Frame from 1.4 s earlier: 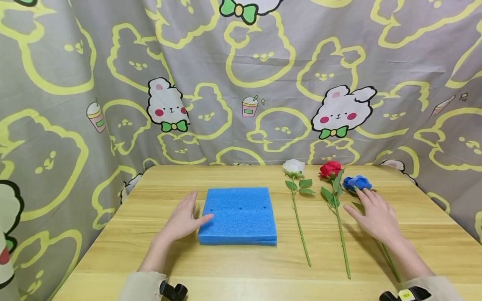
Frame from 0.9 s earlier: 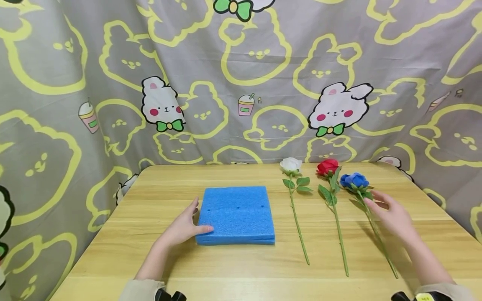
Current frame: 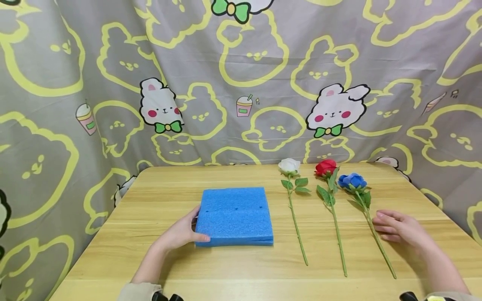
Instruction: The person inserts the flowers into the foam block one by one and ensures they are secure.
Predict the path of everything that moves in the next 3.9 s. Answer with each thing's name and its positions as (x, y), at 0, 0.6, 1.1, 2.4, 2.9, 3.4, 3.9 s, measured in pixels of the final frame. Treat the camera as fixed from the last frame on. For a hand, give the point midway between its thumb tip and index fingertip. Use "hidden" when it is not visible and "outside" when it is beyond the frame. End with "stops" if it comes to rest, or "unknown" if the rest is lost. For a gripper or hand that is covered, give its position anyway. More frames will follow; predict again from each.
blue artificial rose: (364, 208) (364, 208) hidden (366, 201) (367, 190) (348, 180) (328, 172)

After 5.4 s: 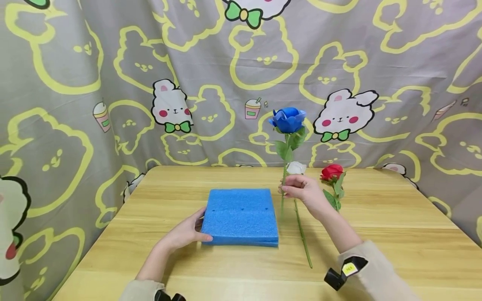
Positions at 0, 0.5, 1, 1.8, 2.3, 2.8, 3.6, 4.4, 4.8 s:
blue artificial rose: (285, 163) (262, 160) (242, 160) (220, 162) (216, 164) (214, 168) (212, 171) (213, 175) (212, 175)
right hand: (283, 186) (259, 181) (239, 180) (216, 182) (212, 183) (211, 187) (210, 189) (211, 195) (212, 195)

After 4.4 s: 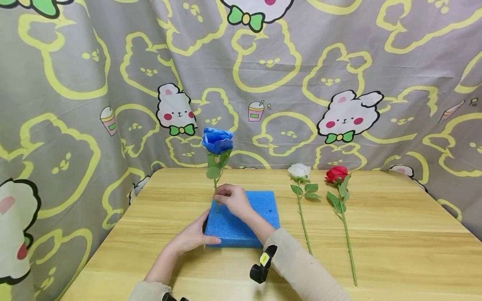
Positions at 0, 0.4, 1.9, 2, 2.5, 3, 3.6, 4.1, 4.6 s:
right hand: (214, 196) (215, 197) (273, 192) (282, 192) (304, 199) (305, 211) stops

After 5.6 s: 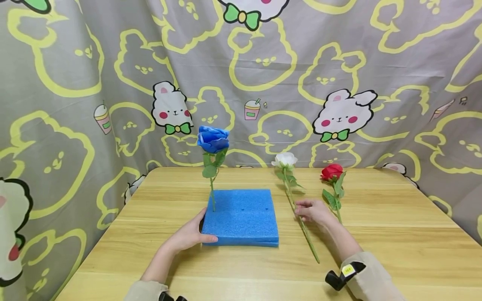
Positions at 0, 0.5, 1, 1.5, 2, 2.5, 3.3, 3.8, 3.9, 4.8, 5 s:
white artificial rose: (292, 202) (297, 192) (294, 184) (288, 170) (282, 157) (271, 148) (252, 146) (251, 149) (249, 150) (246, 156) (246, 156)
right hand: (297, 208) (299, 200) (296, 190) (288, 183) (280, 180) (267, 174) (249, 172) (245, 174) (245, 175) (243, 180) (243, 180)

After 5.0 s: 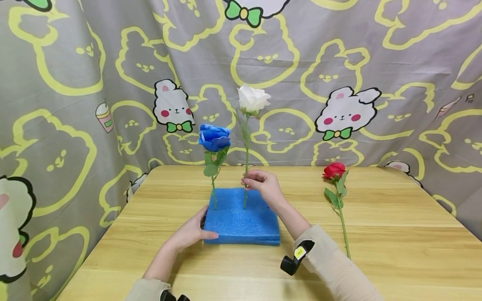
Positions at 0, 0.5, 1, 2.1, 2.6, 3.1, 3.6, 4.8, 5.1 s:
right hand: (244, 179) (244, 180) (244, 183) (244, 189) (245, 189) (245, 190) (247, 189) (306, 186) (327, 190)

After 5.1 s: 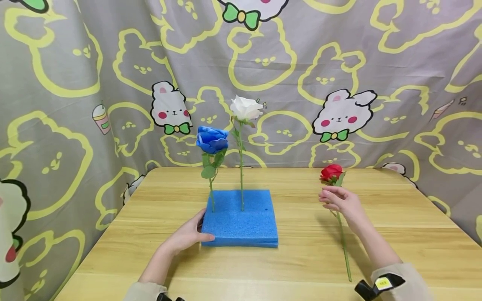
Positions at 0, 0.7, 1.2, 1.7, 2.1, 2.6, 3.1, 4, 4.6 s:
red artificial rose: (338, 216) (338, 216) (338, 216) (339, 217) (338, 218) (337, 217) (333, 212) (336, 192) (327, 175)
right hand: (324, 191) (353, 207) (347, 217) (341, 218) (341, 219) (340, 220) (338, 218) (338, 203) (326, 191)

